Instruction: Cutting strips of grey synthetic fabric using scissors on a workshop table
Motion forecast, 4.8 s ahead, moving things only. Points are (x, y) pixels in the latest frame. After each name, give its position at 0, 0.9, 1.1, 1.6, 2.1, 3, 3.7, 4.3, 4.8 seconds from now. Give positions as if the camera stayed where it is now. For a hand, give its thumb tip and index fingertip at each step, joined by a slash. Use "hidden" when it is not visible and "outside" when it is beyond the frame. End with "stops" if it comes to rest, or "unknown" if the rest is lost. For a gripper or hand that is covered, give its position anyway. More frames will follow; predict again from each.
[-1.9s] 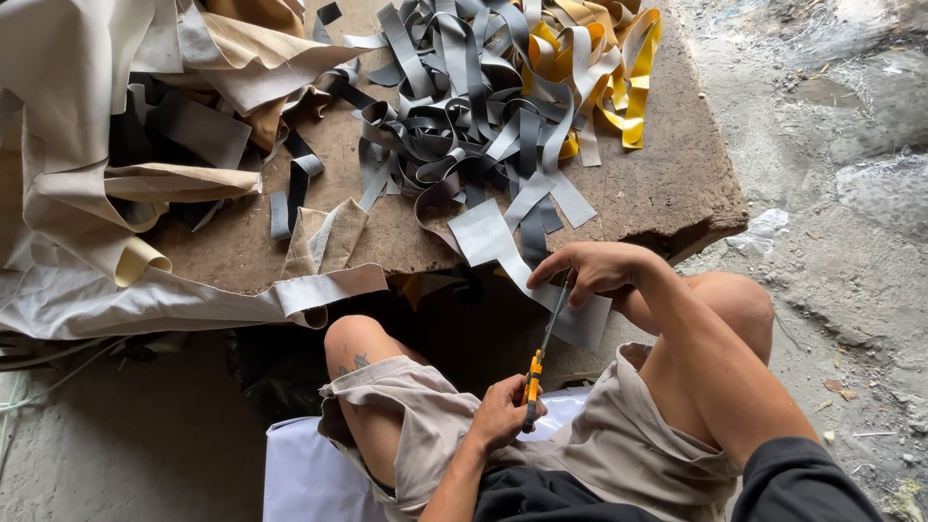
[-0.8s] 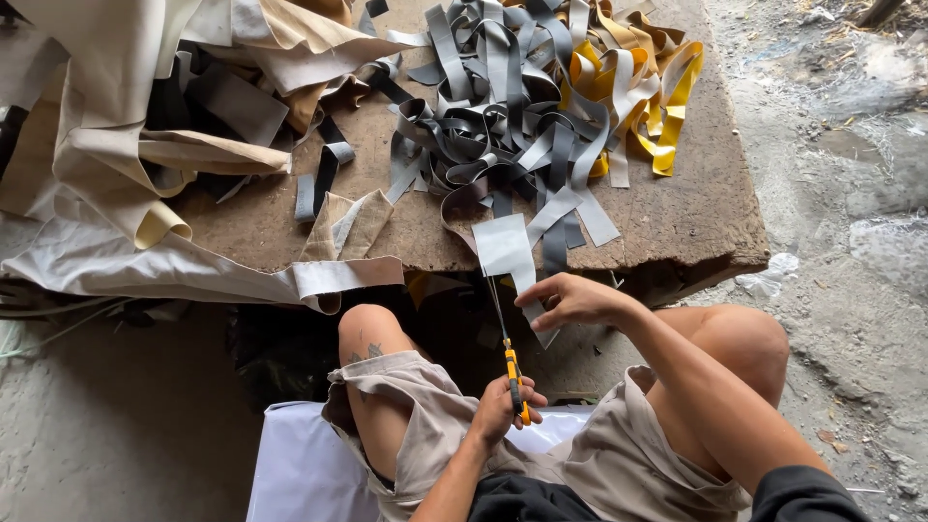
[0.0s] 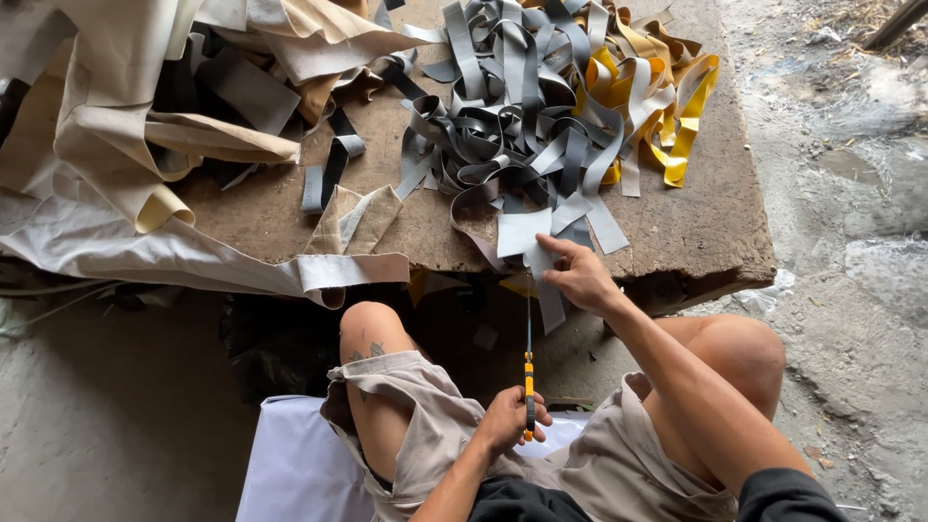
orange-handled scissors: (528, 362) (520, 359) (522, 359) (515, 355) (508, 354) (484, 341) (504, 348) (228, 416) (205, 472)
small light grey fabric piece: (532, 257) (516, 275) (515, 272) (500, 287) (491, 306) (569, 385) hidden hidden hidden
left hand: (542, 413)/(543, 404) (536, 403)/(536, 399) (538, 403)/(537, 401) (532, 398)/(533, 393) (529, 386)/(530, 387) (512, 370)/(517, 377) (527, 388)/(531, 390) (281, 402)/(281, 386) (243, 465)/(217, 499)
right hand: (541, 276)/(537, 235) (524, 309)/(517, 247) (525, 307)/(521, 238) (524, 332)/(503, 257) (526, 352)/(494, 282) (584, 391)/(569, 392) (543, 300)/(545, 286) (560, 255)/(559, 248) (593, 263)/(582, 237)

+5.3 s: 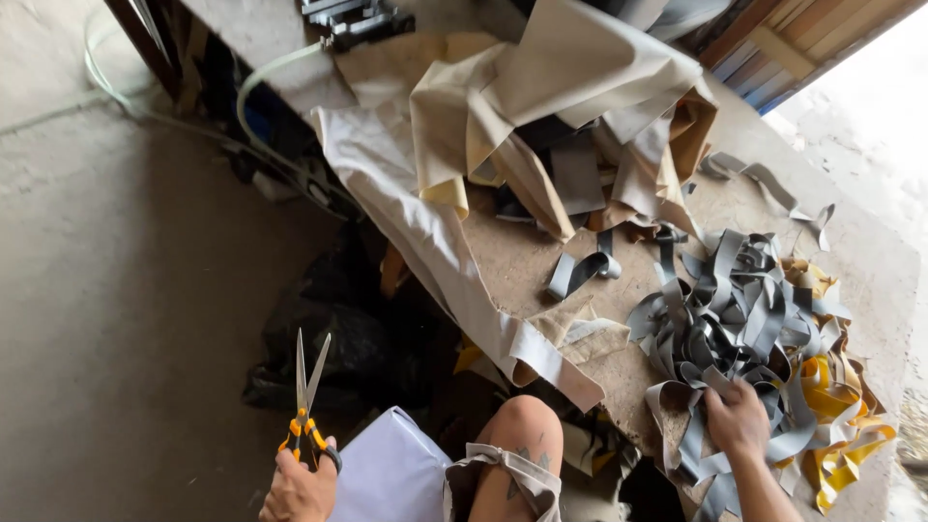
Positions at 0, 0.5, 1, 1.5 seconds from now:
curled black fabric strip: (587, 268) (598, 261) (670, 274) hidden
left hand: (331, 439)/(294, 461) (322, 451)/(292, 474) (323, 455)/(295, 480) (323, 447)/(296, 469)
right hand: (709, 387)/(733, 378) (535, 266)/(541, 246) (678, 291)/(681, 302) (495, 218)/(497, 189)

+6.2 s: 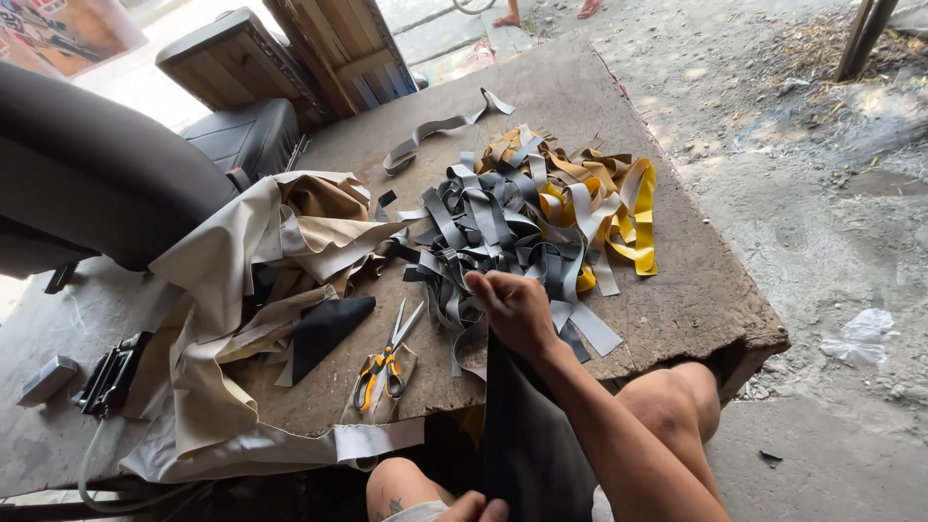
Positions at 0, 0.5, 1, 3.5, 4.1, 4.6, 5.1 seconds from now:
large dark grey fabric sheet: (529, 435) (524, 445) outside outside outside (485, 441) (411, 354)
right hand: (472, 274)/(488, 308) (498, 248)/(518, 293) (473, 411)/(478, 382) (597, 463)/(580, 483) (515, 369)/(509, 389) (462, 157)/(473, 166) unknown

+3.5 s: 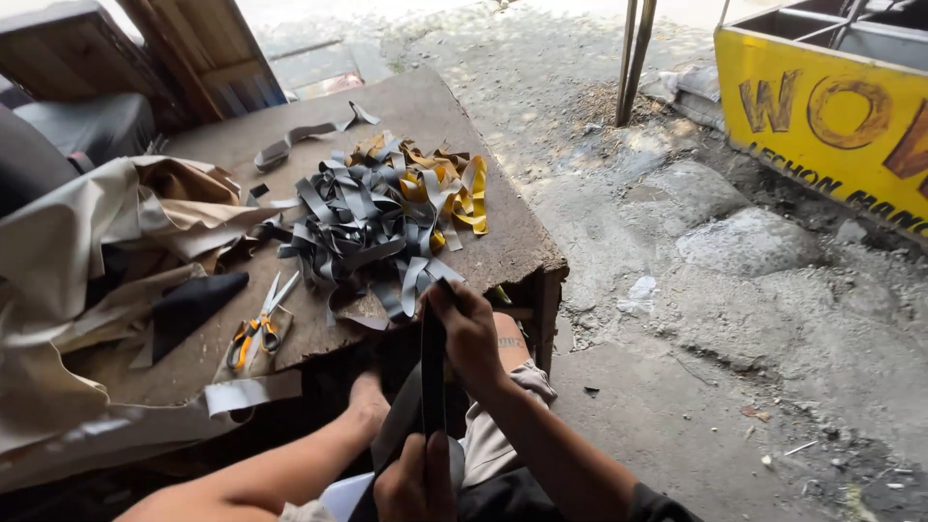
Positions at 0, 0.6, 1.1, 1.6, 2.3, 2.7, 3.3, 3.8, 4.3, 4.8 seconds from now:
orange-handled scissors: (262, 322) (262, 322) (262, 322) (266, 323) (271, 324) (265, 323) (258, 330) (183, 322) (431, 393) (444, 388)
large dark grey fabric sheet: (425, 399) (390, 389) (357, 285) (296, 248) (358, 267) (357, 267) (353, 266) (355, 263) (354, 255) (363, 262)
left hand: (442, 438)/(435, 470) (429, 481)/(426, 482) (390, 468)/(403, 468) (133, 316)/(145, 321) (264, 373)/(251, 363) (257, 363)/(243, 365) (236, 367)/(236, 372) (210, 346)/(214, 356) (459, 418)/(452, 427) (462, 416)/(462, 427)
right hand: (433, 290)/(424, 306) (375, 232)/(372, 247) (329, 89)/(339, 104) unknown

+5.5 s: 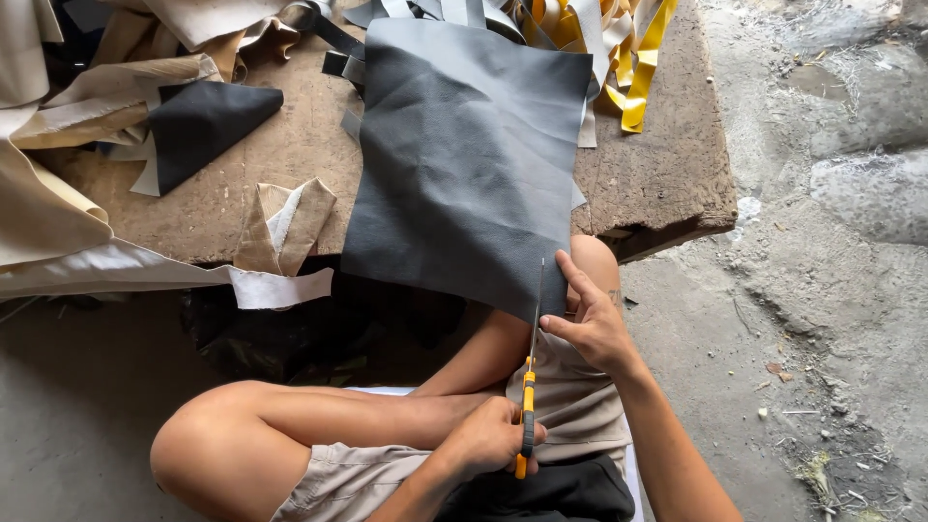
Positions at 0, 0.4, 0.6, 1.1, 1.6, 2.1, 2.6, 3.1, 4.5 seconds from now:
orange-handled scissors: (529, 370) (528, 345) (525, 330) (530, 297) (546, 272) (552, 253) (563, 230) (575, 214) (606, 218)
large dark grey fabric sheet: (467, 167) (466, 167) (468, 170) (465, 177) (471, 183) (480, 185) (483, 192) (492, 186) (498, 176)
long dark grey fabric strip: hidden hidden hidden hidden (563, 298) (569, 291) (575, 280) (586, 276) (617, 292)
left hand: (545, 434)/(529, 447) (540, 408)/(526, 419) (540, 393)/(532, 403) (532, 360)/(525, 369) (539, 331)/(535, 343) (538, 309)/(534, 318) (543, 283)/(534, 282) (548, 253)/(543, 256) (576, 272)/(577, 279)
right hand: (541, 322)/(558, 254) (536, 331)/(562, 253) (536, 346)/(556, 267) (541, 362)/(554, 281) (552, 368)/(559, 290) (562, 382)/(559, 304) (570, 402)/(552, 324) (568, 417)/(550, 336) (591, 393)/(604, 325)

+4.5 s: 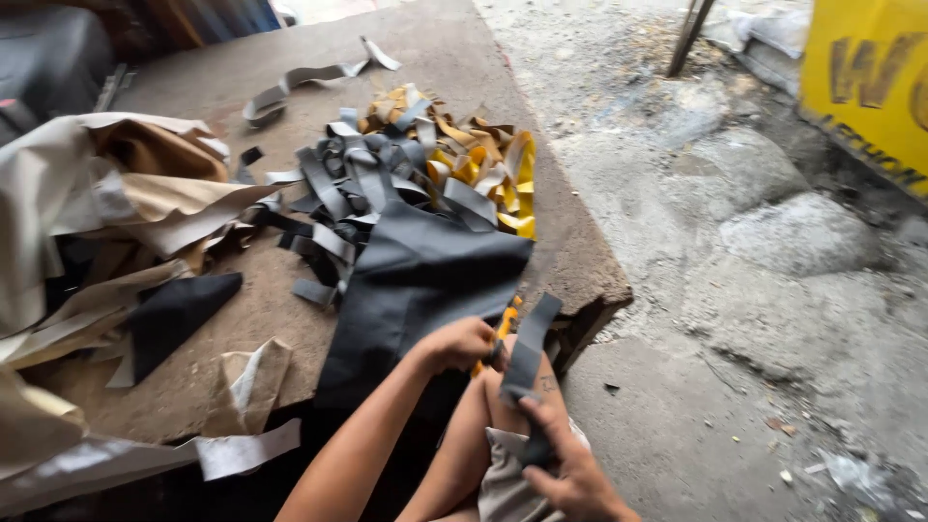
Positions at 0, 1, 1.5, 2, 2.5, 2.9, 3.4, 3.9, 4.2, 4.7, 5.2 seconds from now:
orange-handled scissors: (512, 310) (299, 244) (350, 330) (326, 314) (387, 404) (346, 366) (310, 350) (380, 377) (398, 405) (474, 500) (442, 491)
large dark grey fabric sheet: (423, 297) (423, 297) (423, 297) (423, 297) (423, 297) (421, 307) (329, 273) (334, 275) (333, 282) (334, 304) (341, 315)
left hand: (500, 362)/(504, 368) (311, 274)/(287, 265) (342, 367)/(320, 359) (335, 348)/(309, 354) (403, 462)/(397, 456) (377, 395)/(375, 403) (346, 377)/(350, 383) (402, 420)/(415, 422) (425, 451)/(438, 456) outside outside

